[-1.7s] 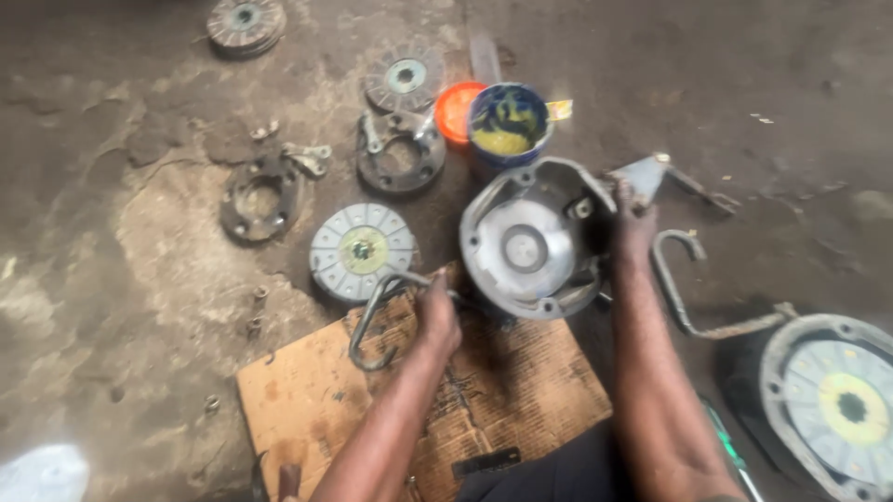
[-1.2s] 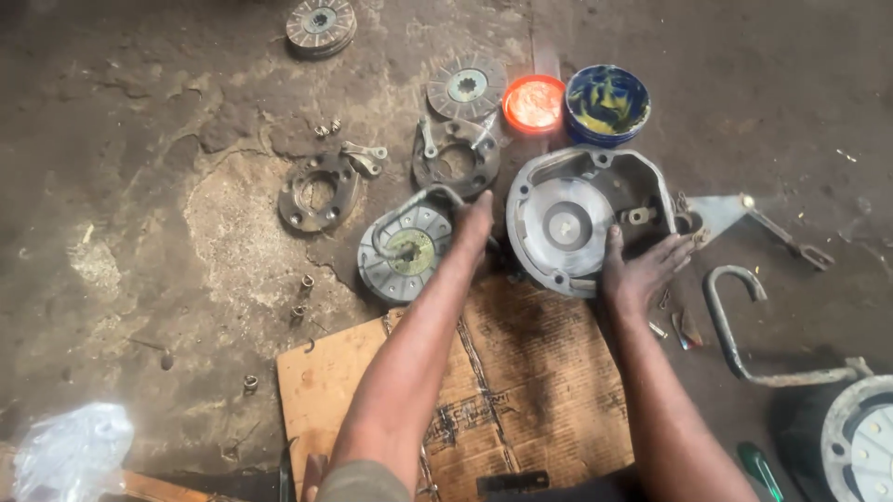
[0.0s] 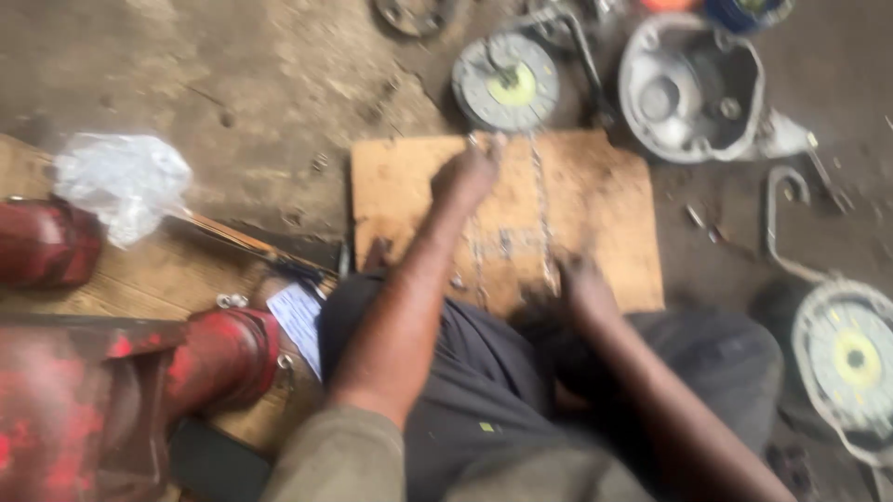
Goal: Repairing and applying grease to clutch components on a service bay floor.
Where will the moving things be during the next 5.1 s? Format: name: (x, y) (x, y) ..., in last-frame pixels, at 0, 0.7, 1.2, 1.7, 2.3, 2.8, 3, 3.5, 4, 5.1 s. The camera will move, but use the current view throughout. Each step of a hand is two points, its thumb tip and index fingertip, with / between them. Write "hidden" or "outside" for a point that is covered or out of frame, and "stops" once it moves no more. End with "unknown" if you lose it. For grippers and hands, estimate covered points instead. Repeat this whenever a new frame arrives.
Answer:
metal actuator ring plate with link: outside outside (562, 10) outside (540, 200) (533, 195) (544, 204) (539, 202) stops
left hand: (502, 134)/(483, 156) (519, 209)/(501, 210) (533, 256)/(514, 248) unknown
right hand: (534, 266)/(549, 237) (573, 178)/(572, 176) (517, 15)/outside outside (580, 165)/(560, 169) (535, 179)/(570, 143) (482, 211)/(512, 163) (603, 231)/(605, 221) (575, 222)/(600, 195) (525, 243)/(532, 237)

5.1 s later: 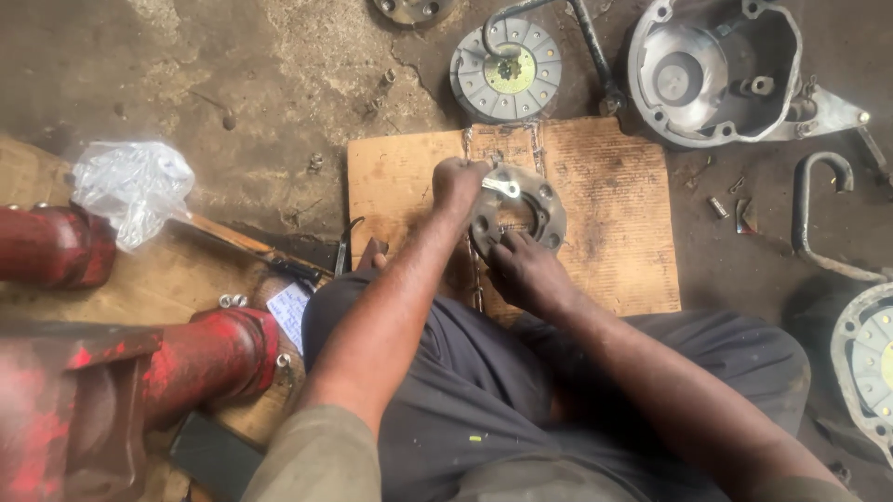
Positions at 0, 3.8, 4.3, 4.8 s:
metal actuator ring plate with link: (516, 216) (510, 268) (510, 268) (524, 220)
right hand: (498, 268)/(505, 262) (562, 277)/(568, 272) (552, 253)/(560, 251) (558, 241)/(565, 233)

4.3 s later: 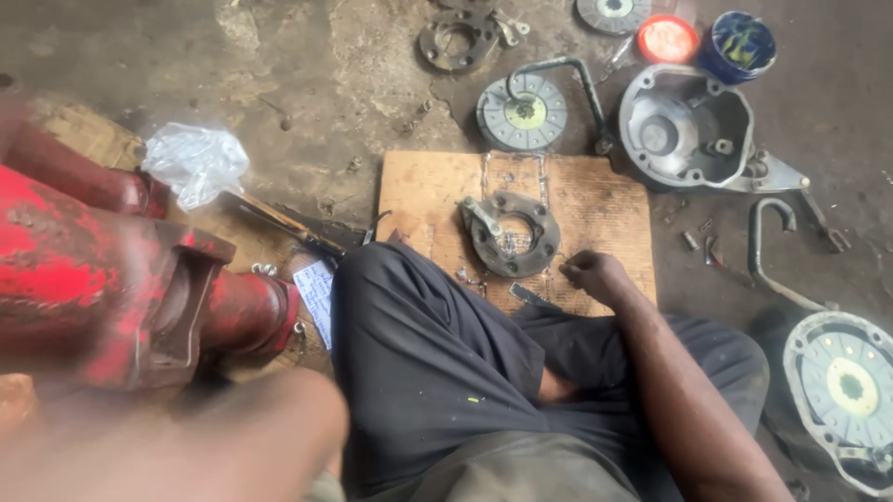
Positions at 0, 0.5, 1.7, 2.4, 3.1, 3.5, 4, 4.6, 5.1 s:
metal actuator ring plate with link: (513, 234) (538, 229) (541, 238) (541, 238) (541, 238) (541, 238) (504, 241) (518, 239) (513, 234)
bunch of small shiny nuts: (264, 269) (264, 269) (264, 269) (264, 269) hidden hidden hidden (316, 258) hidden
right hand: (561, 266)/(569, 267) (567, 252)/(574, 247) (519, 181)/(530, 175) (507, 281)/(500, 246) (570, 266)/(573, 271) (575, 270)/(577, 268) (534, 260)/(537, 246) (546, 249)/(546, 242) (570, 248)/(558, 239)

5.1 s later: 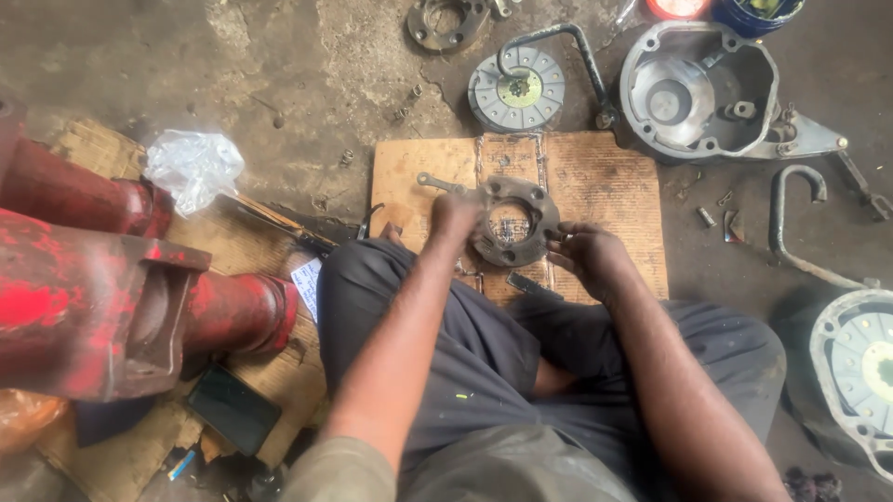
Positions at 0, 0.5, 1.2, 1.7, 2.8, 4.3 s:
metal actuator ring plate with link: (511, 222) (516, 222) (524, 202) (531, 207) (528, 214) (522, 221)
left hand: (486, 203)/(488, 197) (500, 223)/(466, 225) (518, 199)/(499, 196) (518, 204)/(505, 194) (516, 187)/(497, 208) (504, 197)/(499, 199)
right hand: (569, 235)/(556, 226) (557, 232)/(566, 221) (543, 230)/(535, 222) (534, 237)/(526, 221) (529, 221)/(532, 217) (544, 215)/(542, 208)

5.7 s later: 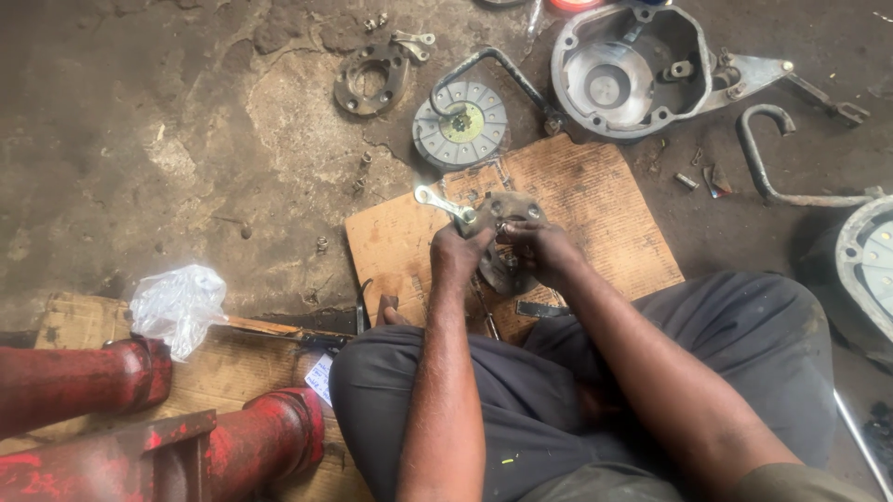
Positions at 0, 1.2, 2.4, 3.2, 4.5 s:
left hand: (488, 229)/(482, 230) (434, 198)/(451, 211) (484, 213)/(472, 213) (487, 214)/(473, 213) (478, 232)/(459, 250)
right hand: (511, 224)/(505, 228) (463, 264)/(464, 243) (531, 224)/(533, 221) (524, 237)/(528, 233) (578, 238)/(594, 235)

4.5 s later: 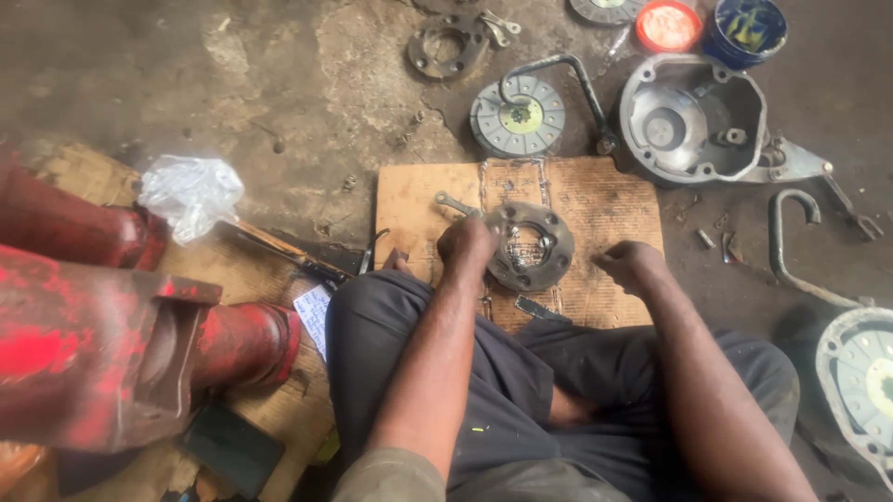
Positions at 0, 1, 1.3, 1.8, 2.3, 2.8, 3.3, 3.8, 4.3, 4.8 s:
metal actuator ring plate with link: (527, 247) (515, 246) (512, 240) (507, 269) (509, 258) (520, 253) (515, 246) (518, 252) (506, 250) (521, 240)
blue tub of yellow grease: (745, 31) (745, 31) (745, 31) (726, 37) (714, 141) (702, 251) (715, 263) stops
left hand: (504, 226)/(480, 239) (484, 251)/(459, 263) (478, 248)/(453, 261) (476, 255)/(450, 271) (477, 242)/(457, 260) (485, 242)/(468, 254) (482, 237)/(462, 248) (483, 242)/(462, 253) (480, 235)/(454, 243) (467, 216)/(460, 215)
right hand: (593, 258)/(605, 261) (576, 289)/(583, 286) (660, 209)/(647, 211) (755, 46)/(742, 60) unknown

